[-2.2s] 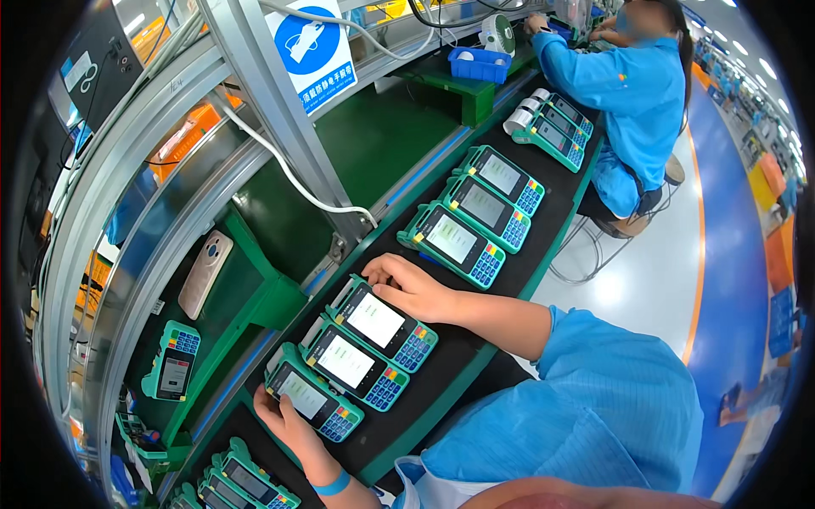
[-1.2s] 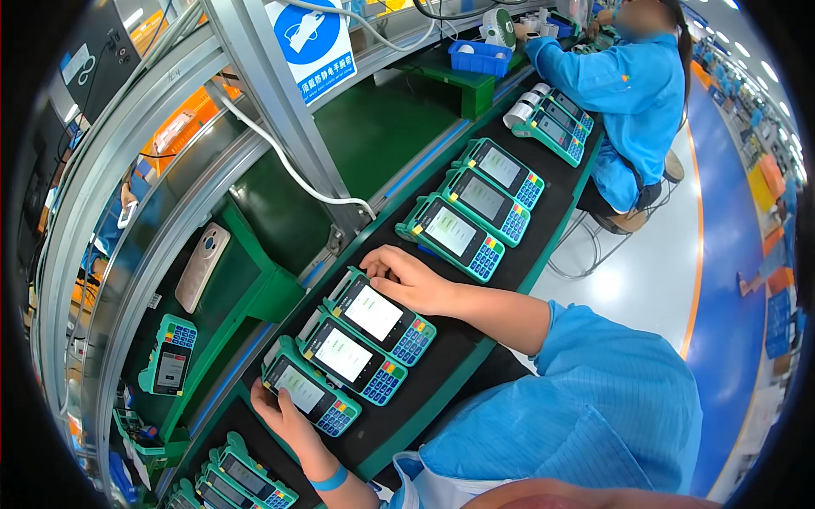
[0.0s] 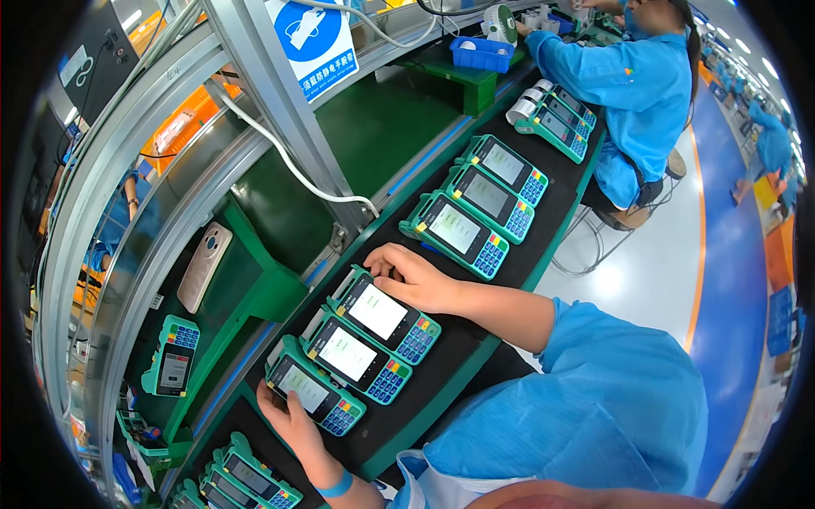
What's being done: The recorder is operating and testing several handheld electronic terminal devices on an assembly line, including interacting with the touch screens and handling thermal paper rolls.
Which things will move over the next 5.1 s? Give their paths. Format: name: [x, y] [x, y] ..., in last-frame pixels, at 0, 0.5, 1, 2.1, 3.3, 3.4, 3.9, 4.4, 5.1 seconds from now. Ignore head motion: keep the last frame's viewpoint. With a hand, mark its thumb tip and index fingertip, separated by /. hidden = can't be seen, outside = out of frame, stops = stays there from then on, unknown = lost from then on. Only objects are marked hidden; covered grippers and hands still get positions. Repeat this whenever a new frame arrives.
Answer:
black mat with three green payment terminals: [353, 359] [353, 359] [353, 359] [357, 356] [413, 287] [437, 257] [487, 209] stops
left hand: [286, 395]/[264, 382] [361, 484]/[312, 469] [360, 487]/[314, 466] [352, 475]/[301, 445] [335, 355]/[301, 343] [364, 335]/[323, 323] [450, 277]/[388, 265] [368, 423]/[340, 408] [293, 457]/[265, 431]
right hand: [379, 282]/[370, 268] [384, 282]/[374, 267] [419, 263]/[407, 253] [486, 246]/[472, 242] [440, 288]/[430, 291] [451, 284]/[441, 287] [497, 266]/[489, 269] [473, 281]/[465, 283] [430, 321]/[423, 327]

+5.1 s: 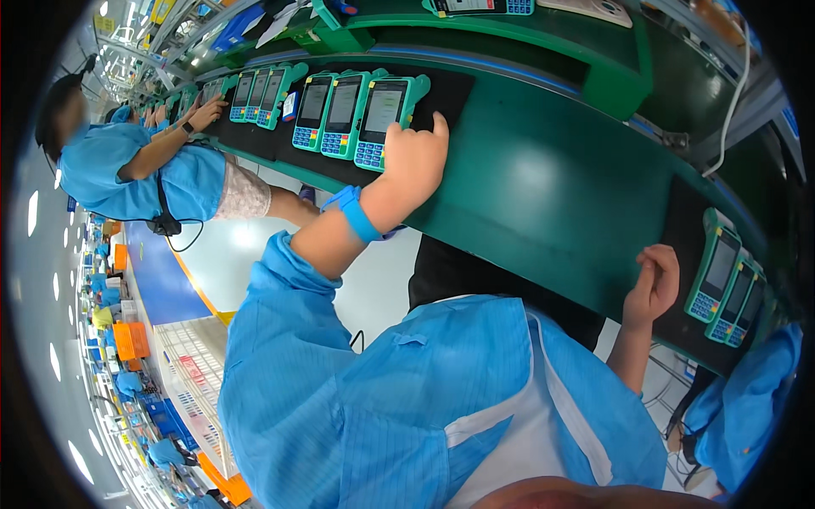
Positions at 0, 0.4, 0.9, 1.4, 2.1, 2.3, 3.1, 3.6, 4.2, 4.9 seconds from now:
black mat with three green payment terminals: [350, 121] [405, 127] [539, 179] [552, 184] stops
black mat with three green payment terminals and a battery: [259, 99] [259, 99] [259, 99] [259, 99] [259, 99] [259, 99] [256, 101] [260, 95] [291, 99] [359, 115]
left hand: [423, 150]/[440, 112] [497, 155]/[524, 117] [654, 258]/[672, 231] [464, 40]/[458, 13] [392, 21]/outside [326, 84]/[318, 75] [285, 128]/[273, 137] [277, 122]/[275, 127] [328, 129]/[320, 135] [431, 163]/[406, 162]
right hand: [650, 258]/[646, 253] [643, 257]/[642, 251] [693, 275]/[692, 265] [701, 271]/[698, 257] [694, 268]/[691, 253] [690, 264]/[687, 251] [682, 254]/[680, 244] [677, 274]/[675, 271] [683, 277]/[679, 273] [681, 264]/[678, 259]

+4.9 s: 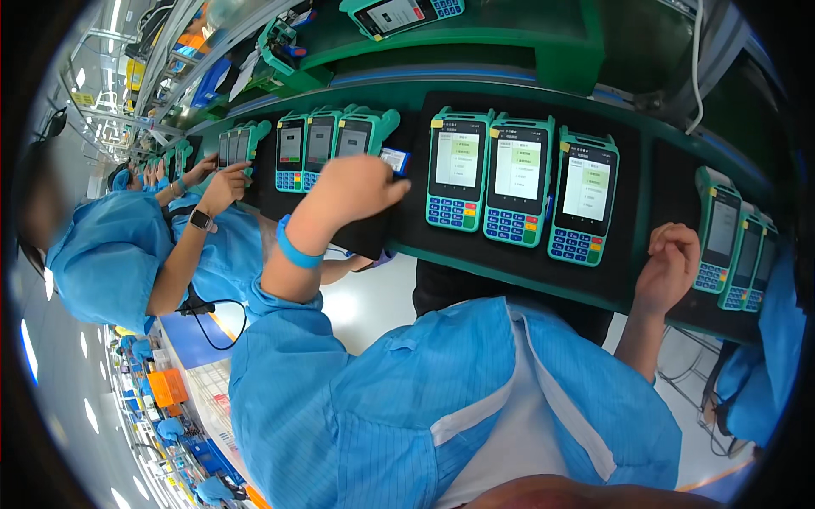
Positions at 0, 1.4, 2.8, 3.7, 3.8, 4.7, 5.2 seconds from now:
left hand: [402, 187]/[380, 191] [341, 193]/[352, 173] [289, 159]/[289, 136] [321, 158]/[327, 135] [321, 158]/[328, 135] [369, 226]/[373, 227] [395, 256]/[393, 205]
right hand: [672, 242]/[668, 237] [677, 234]/[671, 227] [682, 232]/[677, 222] [680, 232]/[676, 225] [680, 231]/[676, 224] [665, 235]/[664, 224] [615, 247]/[615, 236]

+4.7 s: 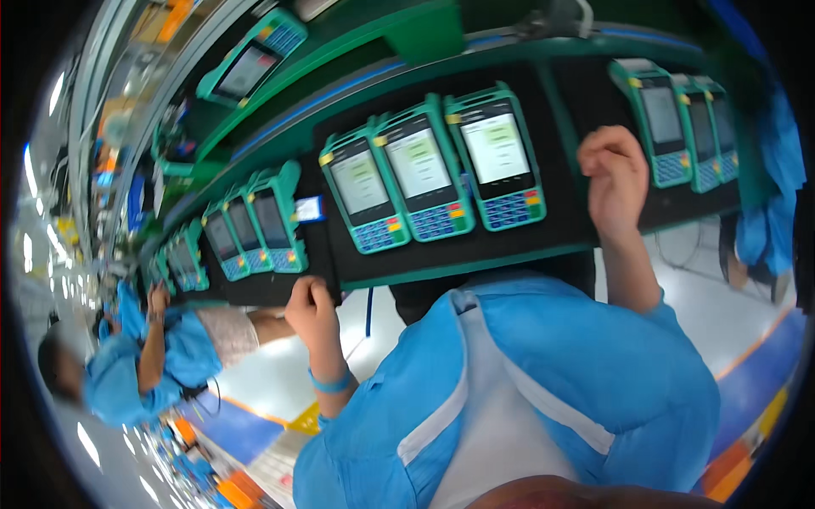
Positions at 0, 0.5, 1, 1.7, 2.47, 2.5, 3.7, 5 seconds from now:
black mat with three green payment terminals: [428, 178] [428, 178] [417, 178] [459, 165] [657, 139] [658, 139] [525, 142] [525, 142]
black mat with three green payment terminals and a battery: [255, 235] [255, 235] [255, 235] [255, 235] [255, 235] [255, 235] [281, 209] [287, 205]
left hand: [317, 283]/[321, 282] [355, 298]/[328, 255] [347, 281]/[328, 236] [380, 267]/[366, 212] [505, 229]/[507, 179] [487, 226]/[485, 180] [379, 246]/[377, 229] [200, 262]/[197, 265]
right hand: [600, 156]/[594, 146] [550, 196]/[544, 186] [519, 247]/[544, 176] [597, 212]/[593, 188] [720, 214]/[720, 177] [722, 220]/[723, 184] [444, 183]/[402, 163] [362, 197]/[344, 160]

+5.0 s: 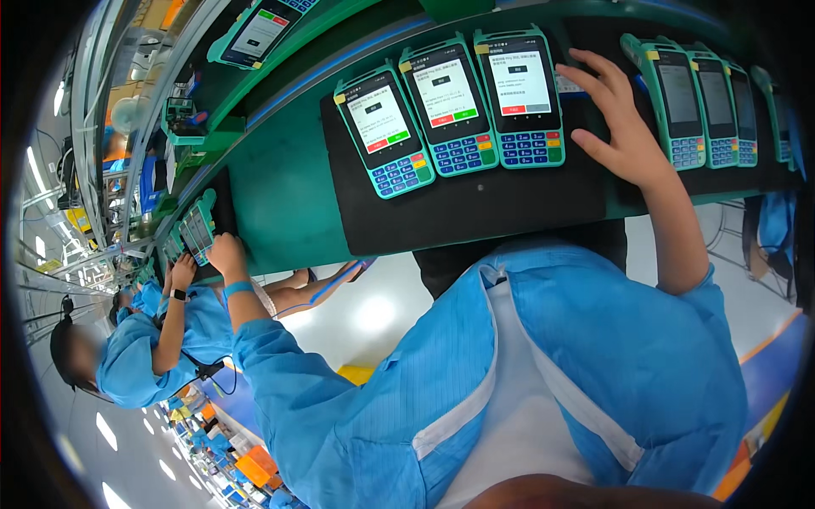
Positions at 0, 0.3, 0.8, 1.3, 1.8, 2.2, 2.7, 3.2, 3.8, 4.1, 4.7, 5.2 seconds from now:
black mat with three green payment terminals: [200, 232] [219, 223] [256, 213] [262, 207] stops
left hand: [233, 238]/[228, 241] [260, 220]/[258, 228] [329, 211]/[329, 224] [298, 220]/[285, 207] [265, 229]/[262, 216] [248, 237]/[244, 225] [235, 224]/[229, 211] [243, 223]/[239, 204] [271, 209]/[265, 186] [274, 203]/[267, 178] [414, 151]/[416, 132] [441, 147]/[449, 115]
right hand: [577, 131]/[565, 75] [553, 130]/[535, 74] [550, 119]/[539, 60] [567, 96]/[562, 37] [567, 91]/[570, 35] [567, 87]/[575, 31] [570, 89]/[575, 36] [577, 88]/[575, 34] [571, 91]/[572, 37] [569, 92]/[566, 39] [560, 99]/[550, 48] [551, 107]/[539, 59]

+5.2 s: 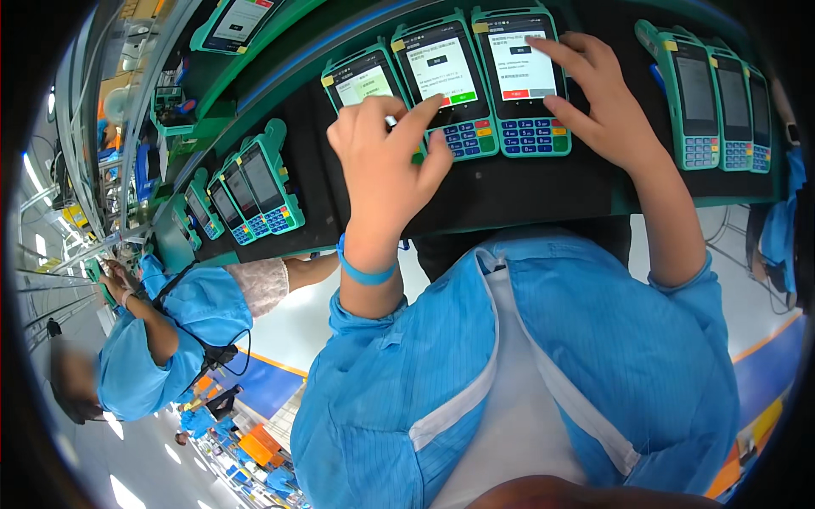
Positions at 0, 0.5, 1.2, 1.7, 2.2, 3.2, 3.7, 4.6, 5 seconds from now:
left hand: [432, 138]/[440, 104] [369, 138]/[341, 105] [354, 117]/[364, 95] [361, 112]/[366, 95] [374, 109]/[375, 93] [367, 123]/[345, 99] [367, 125]/[351, 97] [361, 125]/[345, 99] [327, 99]/[272, 81]
right hand: [555, 95]/[543, 43] [558, 99]/[545, 52] [580, 78]/[568, 32] [580, 78]/[565, 30] [589, 93]/[575, 43] [579, 96]/[562, 47] [576, 94]/[561, 48] [574, 93]/[559, 45] [575, 93]/[566, 38]

